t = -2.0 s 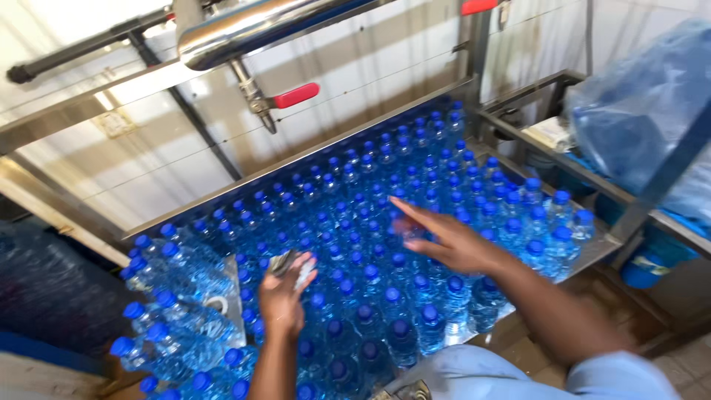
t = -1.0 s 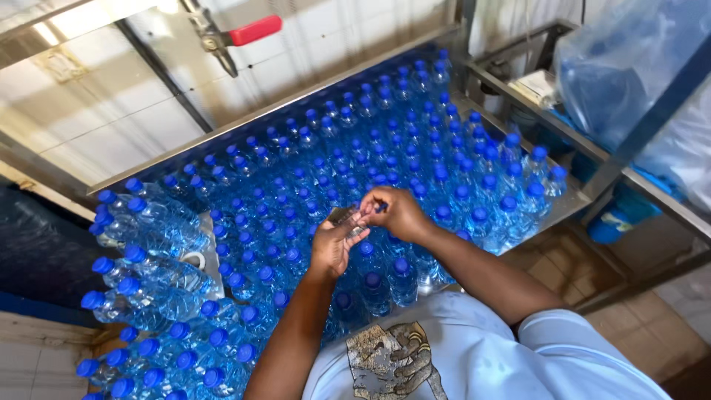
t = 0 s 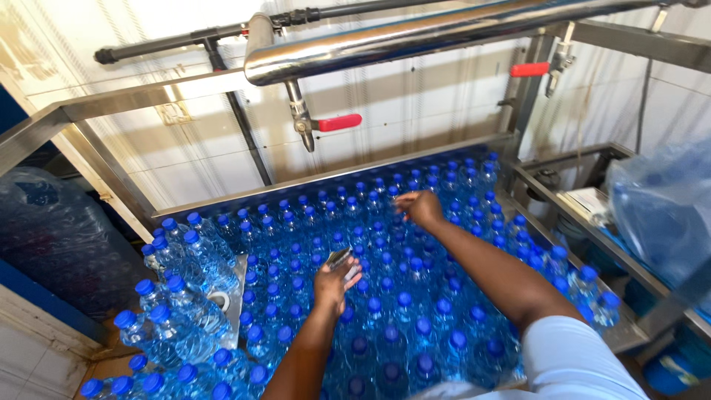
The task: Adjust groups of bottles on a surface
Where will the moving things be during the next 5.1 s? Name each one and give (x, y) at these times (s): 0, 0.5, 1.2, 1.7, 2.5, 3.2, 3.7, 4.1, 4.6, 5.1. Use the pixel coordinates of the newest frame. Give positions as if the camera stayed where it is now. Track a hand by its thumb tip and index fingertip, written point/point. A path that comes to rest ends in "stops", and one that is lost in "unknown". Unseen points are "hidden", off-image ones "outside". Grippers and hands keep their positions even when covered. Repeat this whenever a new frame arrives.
stack of clear plastic cap seals: (342, 263) (333, 263) (327, 262) (324, 266) (330, 266) (320, 265) (329, 264) (329, 265) (322, 267) (325, 262)
clear plastic cap seal: (394, 204) (396, 184) hidden hidden hidden hidden hidden hidden hidden hidden
clear plastic cap seal: hidden hidden hidden hidden (345, 253) (334, 258) (382, 190) (372, 185) hidden hidden
left hand: (356, 260)/(350, 252) (344, 256)/(341, 254) (340, 258)/(334, 254) (332, 259)/(327, 254) (343, 258)/(335, 254) (336, 260)/(331, 257) (340, 256)/(335, 255) (340, 255)/(335, 256) (324, 257)/(323, 258) (334, 256)/(327, 251)
right hand: (391, 204)/(387, 198) (393, 181)/(388, 181) (395, 196)/(381, 181) (338, 259)/(330, 247) (344, 254)/(339, 249) (342, 258)/(332, 256) (373, 189)/(371, 181) (364, 183)/(367, 179) (340, 215)/(333, 220) (329, 254)/(327, 250)

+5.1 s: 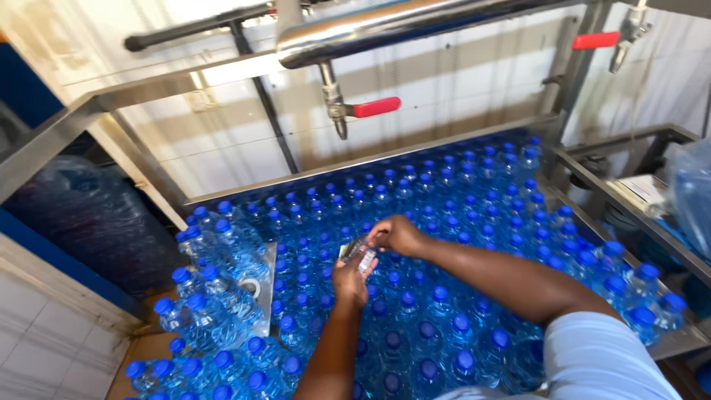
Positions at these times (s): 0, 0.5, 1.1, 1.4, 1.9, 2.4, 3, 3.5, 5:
stack of clear plastic cap seals: (357, 254) (343, 256) (352, 254) (351, 256) (350, 257) (381, 255) (438, 288) (394, 299) (337, 349)
clear plastic cap seal: hidden (359, 255) (391, 175) (380, 176) hidden hidden hidden hidden hidden
clear plastic cap seal: hidden hidden hidden hidden hidden hidden (456, 283) (414, 306) hidden
left hand: (367, 248)/(358, 243) (351, 251)/(342, 245) (356, 246)/(353, 243) (356, 244)/(353, 242) (355, 247)/(351, 245) (392, 251)/(386, 246) (456, 295)/(450, 281) (411, 308)/(409, 304) (347, 361)/(356, 349)
right hand: (362, 247)/(359, 242) (361, 253)/(353, 257) (381, 182)/(377, 174) (370, 177)/(371, 168) (385, 197)/(363, 180) (398, 273)/(401, 247) (463, 294)/(463, 285) (427, 320)/(418, 310) (342, 186)/(343, 168)

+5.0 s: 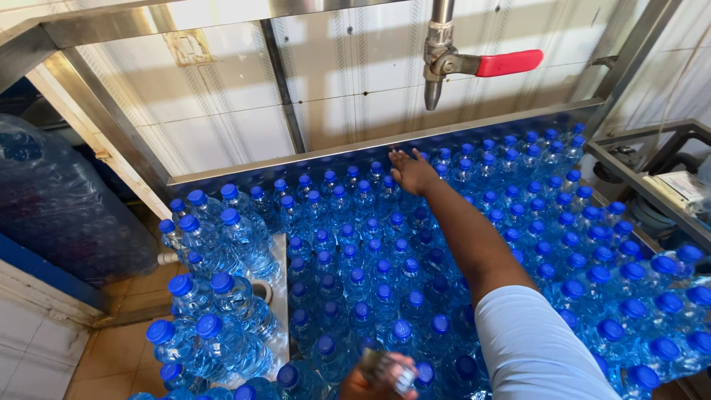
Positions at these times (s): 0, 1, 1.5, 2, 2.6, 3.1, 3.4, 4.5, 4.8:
stack of clear plastic cap seals: (386, 370) (322, 355) (315, 337) (317, 332) (312, 336) (308, 341) (312, 339) (307, 329) (308, 334)
clear plastic cap seal: hidden hidden hidden hidden hidden (327, 325) (339, 248) hidden hidden
left hand: (403, 386)/(407, 368) (334, 358)/(332, 337) (324, 335)/(323, 324) (323, 333)/(321, 320) (319, 334)/(314, 322) (321, 334)/(312, 329) (320, 333)/(314, 328) (313, 326)/(309, 316) (314, 328)/(314, 321)
right hand: (380, 171)/(378, 149) (347, 358)/(338, 351) (382, 184)/(381, 172) (389, 169)/(393, 178) (323, 333)/(319, 323) (328, 328)/(328, 324) (351, 246)/(333, 249) (331, 170)/(339, 149) (320, 326)/(314, 314)

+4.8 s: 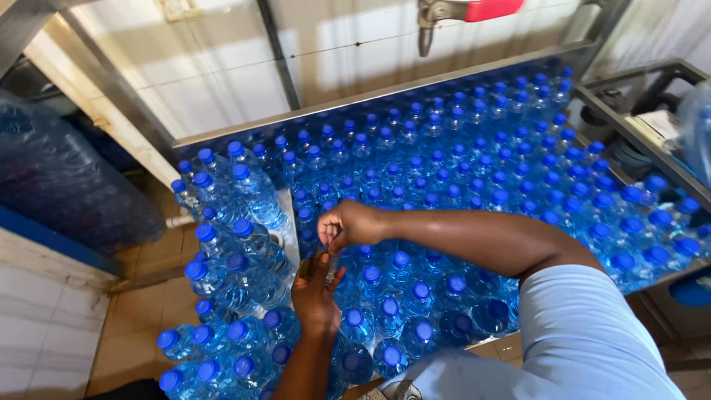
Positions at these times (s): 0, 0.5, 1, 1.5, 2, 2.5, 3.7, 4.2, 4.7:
clear plastic cap seal: hidden (331, 260) (366, 134) hidden hidden hidden hidden hidden hidden
clear plastic cap seal: hidden hidden hidden hidden hidden (333, 255) (351, 121) hidden hidden
right hand: (330, 260)/(324, 250) (348, 271)/(339, 270) (361, 134)/(354, 130) (356, 162)/(352, 128) (333, 267)/(334, 263) (338, 269)/(341, 263) (344, 121)/(339, 123) (330, 124)/(332, 110) (350, 258)/(334, 214)

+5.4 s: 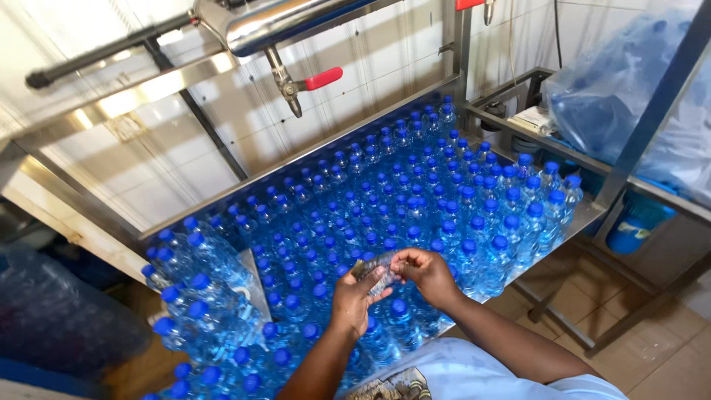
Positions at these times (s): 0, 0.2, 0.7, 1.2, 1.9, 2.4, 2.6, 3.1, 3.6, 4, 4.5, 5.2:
stack of clear plastic cap seals: (372, 272) (346, 289) (293, 326) (238, 320) (248, 302) (251, 301) (253, 285) (327, 297) (275, 271) (245, 256) (247, 278) (233, 280)
clear plastic cap seal: hidden hidden (312, 316) (285, 254) (266, 189) hidden hidden hidden hidden hidden hidden hidden
left hand: (382, 274)/(380, 267) (358, 289)/(358, 284) (306, 328)/(311, 321) (242, 317)/(246, 308) (263, 303)/(268, 302) (261, 299)/(268, 296) (260, 297)/(265, 279) (337, 307)/(342, 303) (283, 243)/(288, 222) (257, 251)/(252, 240) (259, 273)/(256, 267) (245, 276)/(247, 275)
right hand: (392, 268)/(392, 271) (369, 281)/(365, 283) (315, 320)/(321, 319) (288, 251)/(285, 254) (258, 190)/(258, 186) (242, 222)/(234, 190) (262, 276)/(251, 246) (286, 188)/(310, 171) (245, 283)/(238, 247) (275, 242)/(266, 236) (257, 274)/(252, 264) (264, 270)/(257, 273)

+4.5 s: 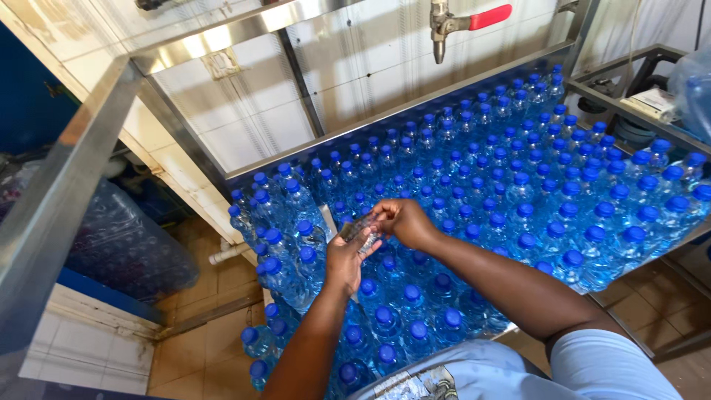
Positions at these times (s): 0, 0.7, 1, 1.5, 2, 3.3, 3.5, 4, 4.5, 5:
stack of clear plastic cap seals: (358, 233) (342, 233) (348, 233) (354, 232) (345, 249) (371, 274) (371, 274) (368, 273) (368, 271) (358, 267)
clear plastic cap seal: hidden (362, 231) (367, 219) (377, 225) (366, 187) (353, 141) hidden hidden hidden hidden
left hand: (372, 230)/(366, 224) (353, 231)/(356, 230) (362, 233)/(363, 231) (368, 235)/(366, 230) (353, 248)/(354, 243) (384, 273)/(390, 276) (383, 273)/(390, 277) (380, 272)/(385, 278) (380, 270)/(385, 276) (373, 266)/(378, 267)
right hand: (368, 231)/(364, 220) (375, 228)/(367, 230) (379, 223)/(372, 216) (384, 228)/(376, 216) (372, 184)/(365, 162) (354, 134)/(345, 127) (355, 142)/(343, 131) (353, 135)/(342, 124) (340, 153)/(340, 139) (323, 146)/(326, 115)

